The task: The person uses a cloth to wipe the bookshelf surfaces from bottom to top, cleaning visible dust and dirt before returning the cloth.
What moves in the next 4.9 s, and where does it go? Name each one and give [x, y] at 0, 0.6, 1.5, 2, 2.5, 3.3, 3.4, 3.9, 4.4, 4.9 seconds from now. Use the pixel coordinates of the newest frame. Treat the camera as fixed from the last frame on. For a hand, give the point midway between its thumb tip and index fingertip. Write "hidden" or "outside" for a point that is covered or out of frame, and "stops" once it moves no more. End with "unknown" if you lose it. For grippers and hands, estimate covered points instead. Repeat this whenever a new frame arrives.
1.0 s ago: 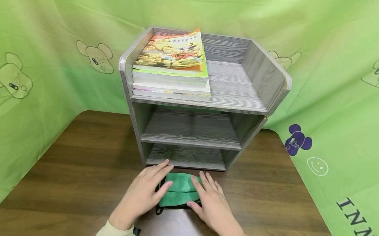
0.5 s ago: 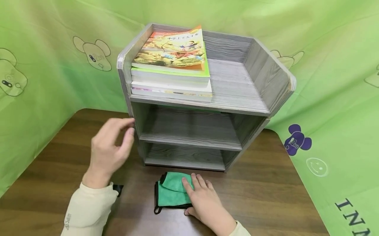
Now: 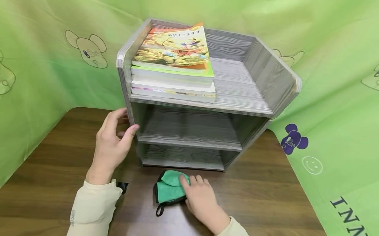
green cloth with black trim: [173, 187] [202, 158] [202, 153] [203, 157] [203, 157] [207, 156] [208, 154] [207, 156] [210, 153] [214, 151]
left hand: [136, 118] [136, 118] [135, 117] [136, 118] [136, 123] [138, 129] stops
right hand: [187, 187] [212, 168] [213, 160] [211, 169] [212, 172] [210, 168] [210, 166] [212, 168] [213, 166] [212, 160]

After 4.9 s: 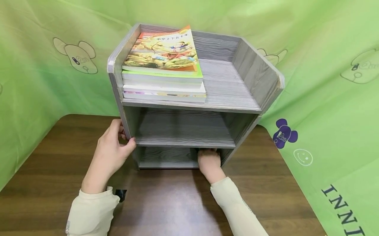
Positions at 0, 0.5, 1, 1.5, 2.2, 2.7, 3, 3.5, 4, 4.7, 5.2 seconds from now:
green cloth with black trim: [208, 150] [205, 152] [196, 153] [191, 151] [187, 152] [184, 151] [180, 155] [174, 155] [170, 153] [159, 152] [154, 153]
right hand: [207, 158] [206, 163] [199, 169] [198, 164] [192, 167] [188, 166] [184, 171] [180, 172] [172, 167] [161, 169] [153, 170]

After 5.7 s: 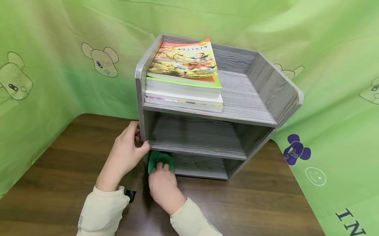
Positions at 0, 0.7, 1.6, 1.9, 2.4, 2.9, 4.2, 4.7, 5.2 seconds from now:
green cloth with black trim: [160, 161] [155, 162] [152, 162] [152, 164] [152, 164] [152, 162] [154, 163] [157, 159] [156, 161]
right hand: [158, 180] [158, 172] [154, 164] [151, 168] [152, 166] [155, 162] [156, 160] [164, 152] [163, 154]

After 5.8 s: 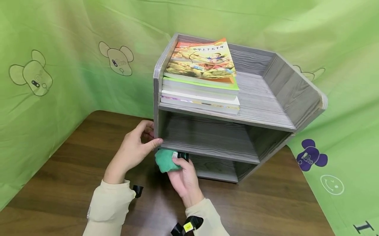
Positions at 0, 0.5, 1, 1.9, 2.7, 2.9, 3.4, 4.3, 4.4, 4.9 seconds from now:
green cloth with black trim: [169, 160] [174, 163] [175, 164] [176, 160] [190, 165] [190, 162] [199, 167] [205, 166] [208, 168] [219, 169]
right hand: [175, 156] [181, 158] [185, 160] [190, 155] [203, 160] [205, 160] [213, 163] [220, 163] [224, 165] [236, 169]

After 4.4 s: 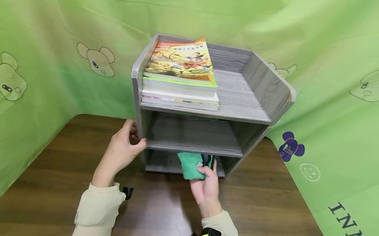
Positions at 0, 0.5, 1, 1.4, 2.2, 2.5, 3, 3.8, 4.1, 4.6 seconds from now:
green cloth with black trim: [194, 165] [205, 165] [215, 165] [221, 165] [223, 165] [218, 172] [204, 163] [207, 163] [203, 162] [217, 161]
left hand: [145, 135] [145, 136] [145, 136] [145, 136] [145, 135] [145, 135] [145, 135] [228, 187] [221, 178] [223, 169]
right hand: [210, 161] [221, 164] [228, 160] [228, 161] [230, 161] [229, 167] [201, 177] [259, 135] [260, 138] [260, 139]

